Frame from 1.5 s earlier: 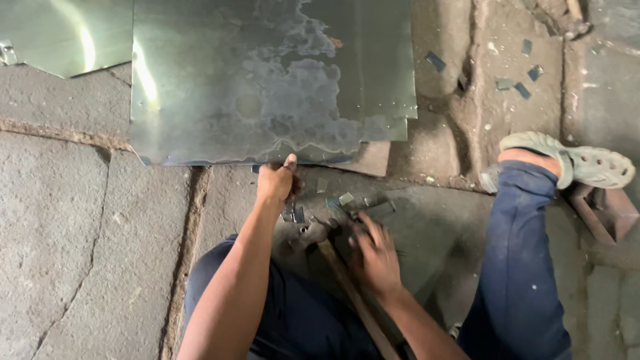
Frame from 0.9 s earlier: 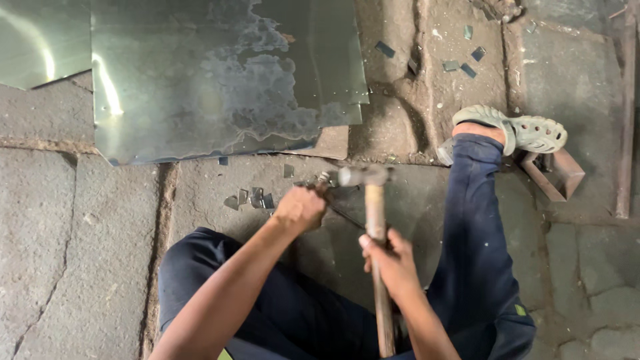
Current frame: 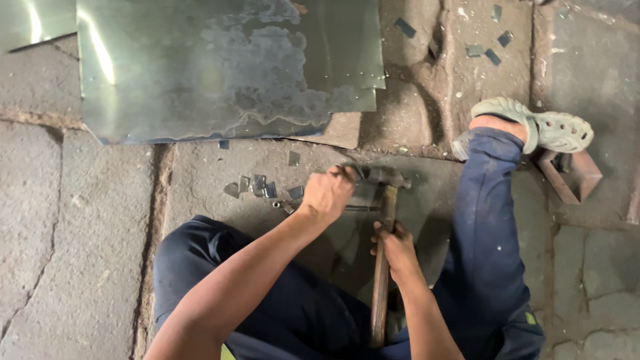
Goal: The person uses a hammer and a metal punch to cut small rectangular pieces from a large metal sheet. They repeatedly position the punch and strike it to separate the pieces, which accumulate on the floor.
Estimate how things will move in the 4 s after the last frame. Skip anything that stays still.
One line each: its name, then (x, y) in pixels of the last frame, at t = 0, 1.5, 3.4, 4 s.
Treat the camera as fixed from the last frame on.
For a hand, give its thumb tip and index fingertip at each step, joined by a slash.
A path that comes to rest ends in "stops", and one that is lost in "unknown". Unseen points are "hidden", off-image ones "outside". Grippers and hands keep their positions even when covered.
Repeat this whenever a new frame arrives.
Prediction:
wooden-handled ball-peen hammer: (384, 240) (370, 219) (342, 154) (406, 139)
flat steel chisel punch: (345, 173) (291, 103) (289, 113) (291, 102)
left hand: (344, 185)/(345, 166) (295, 116)/(287, 106) (295, 121)/(285, 111) (294, 112)/(283, 105)
right hand: (376, 223)/(376, 224) (359, 224)/(362, 212) (348, 157)/(355, 144) (395, 175)/(397, 159)

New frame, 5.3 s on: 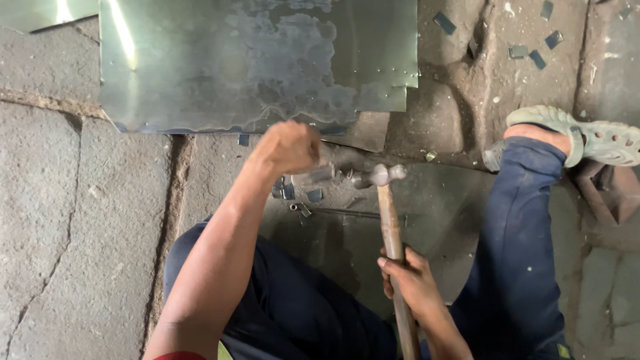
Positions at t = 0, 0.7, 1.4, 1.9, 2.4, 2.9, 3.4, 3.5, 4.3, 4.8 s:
large metal sheet: (258, 64) (258, 64) (258, 64) (258, 64) (258, 64) (258, 64) (258, 64) (258, 64) (248, 83) (238, 75)
wooden-handled ball-peen hammer: (394, 250) (364, 201) (361, 199) (345, 183) (336, 190) (350, 189) (351, 188) (354, 189) (377, 170) (379, 192)
small rectangular metal offcut: hidden hidden hidden (286, 104) (282, 104) (294, 103) (305, 148) (308, 159) stops
left hand: (311, 151)/(311, 144) (309, 127)/(300, 127) (304, 129)/(302, 132) (285, 106)/(277, 106) (283, 104)/(275, 105) (294, 106)/(285, 106) (294, 138)/(287, 134) (295, 147)/(284, 142) (323, 129)/(303, 84) (302, 134)/(277, 86)
right hand: (382, 259)/(382, 251) (356, 212)/(372, 204) (351, 207)/(368, 201) (338, 190)/(357, 187) (331, 197)/(348, 197) (343, 196)/(358, 195) (343, 192)/(359, 192) (341, 189)/(357, 194) (365, 174)/(378, 181) (367, 193)/(373, 201)

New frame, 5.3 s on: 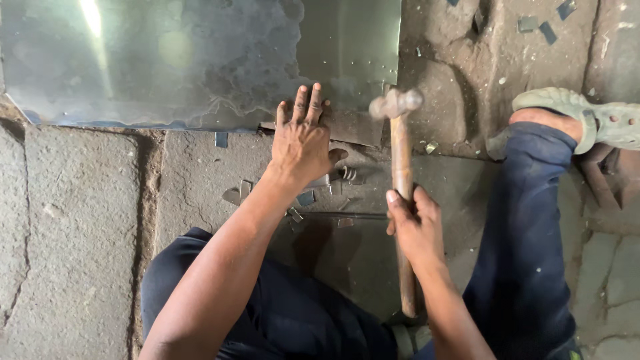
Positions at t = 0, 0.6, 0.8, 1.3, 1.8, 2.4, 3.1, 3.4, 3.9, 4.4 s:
large metal sheet: (200, 62) (212, 71) stops
wooden-handled ball-peen hammer: (402, 190) (419, 214) (416, 213) (402, 207) (401, 219) (401, 219) (401, 219) (399, 209) (415, 166) (427, 158)
left hand: (345, 155)/(325, 100) (316, 128)/(305, 98) (288, 107)/(263, 76) (342, 141)/(331, 102) (350, 156)/(336, 103) (353, 157)/(338, 102) (348, 159)/(337, 103) (348, 159)/(331, 97) (355, 164)/(334, 97) (355, 168)/(333, 98)
right hand: (388, 193)/(392, 200) (421, 193)/(402, 202) (421, 194)/(402, 204) (413, 169)/(424, 180) (371, 103)/(381, 103) (373, 103)/(373, 98) (369, 117)/(386, 103) (390, 202)/(414, 193) (396, 164)/(428, 122) (400, 159)/(432, 120)

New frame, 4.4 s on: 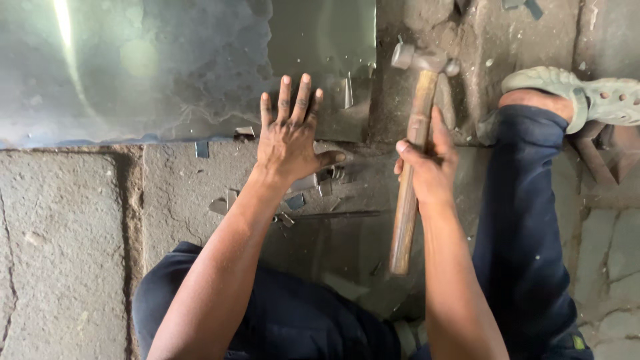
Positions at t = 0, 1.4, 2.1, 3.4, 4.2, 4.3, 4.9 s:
wooden-handled ball-peen hammer: (414, 155) (382, 161) (372, 167) (423, 138) (414, 131) (418, 132) (392, 145)
left hand: (342, 164)/(314, 92) (331, 149)/(301, 92) (330, 153)/(303, 88) (322, 153)/(301, 79) (304, 146)/(303, 86) (302, 147)/(302, 88) (313, 149)/(299, 84)
right hand: (388, 152)/(420, 108) (371, 160)/(393, 116) (364, 163)/(393, 121) (403, 141)/(419, 86) (415, 145)/(394, 100) (412, 149)/(398, 105) (384, 160)/(392, 119)

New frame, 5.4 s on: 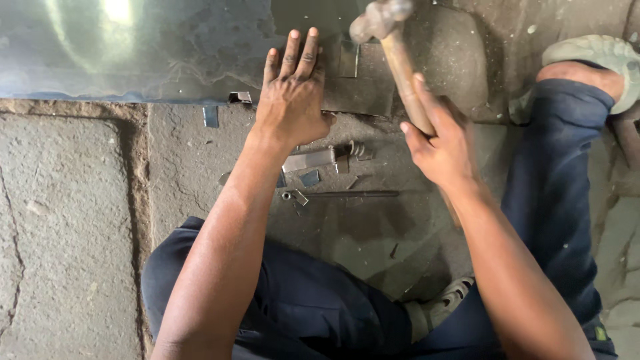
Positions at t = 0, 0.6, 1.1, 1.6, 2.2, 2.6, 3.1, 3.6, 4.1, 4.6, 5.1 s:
large metal sheet: (190, 48) (190, 48) (190, 48) (190, 48) (190, 48) (187, 31) (168, 23) outside outside outside outside
wooden-handled ball-peen hammer: (417, 110) (415, 134) (410, 136) (390, 105) (467, 182) (498, 243) (495, 305) stops
left hand: (327, 117)/(318, 43) (333, 107)/(320, 43) (333, 107)/(320, 37) (337, 110)/(322, 35) (331, 100)/(321, 37) (308, 102)/(294, 65) (259, 96)/(260, 118) (252, 70)/(259, 89) (228, 77)/(235, 95) (218, 66)/(225, 87) (201, 29)/(202, 49)
right hand: (407, 126)/(421, 76) (409, 142)/(425, 103) (407, 141)/(421, 100) (397, 119)/(408, 70) (428, 158)/(452, 109) (440, 172)/(458, 141) (347, 171)/(340, 139) outside/(413, 3) (389, 2)/(394, 20) (400, 55)/(404, 67) (370, 86)/(371, 96)

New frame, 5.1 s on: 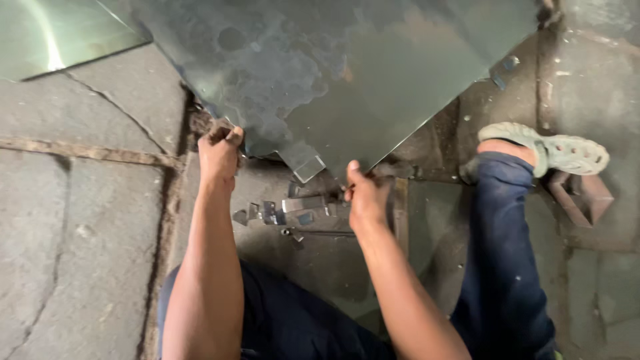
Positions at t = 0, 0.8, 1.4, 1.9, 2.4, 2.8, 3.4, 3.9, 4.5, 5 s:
large metal sheet: (335, 70) (365, 99) (374, 110) (354, 93) (366, 68) (335, 52) (304, 77) (287, 90) (278, 96) (281, 108)
wooden-handled ball-peen hammer: (402, 230) (430, 249) (442, 254) stops
bunch of small metal rectangles: (497, 79) (497, 79) (497, 79) (497, 79) (497, 79) (497, 79) (489, 84) (511, 91) (407, 229) (389, 248)
left hand: (240, 127)/(239, 139) (269, 134)/(260, 139) (273, 124)/(265, 133) (257, 96)/(256, 110) (207, 114)/(213, 113) (173, 129)/(185, 126) unknown
right hand: (351, 162)/(352, 168) (415, 243)/(433, 232) (355, 250)/(350, 236) (439, 204)/(442, 198) (432, 143)/(426, 149) (427, 92)/(431, 103) (489, 86)/(499, 67) (505, 92)/(508, 82) (423, 219)/(416, 210) (401, 240)/(397, 236)

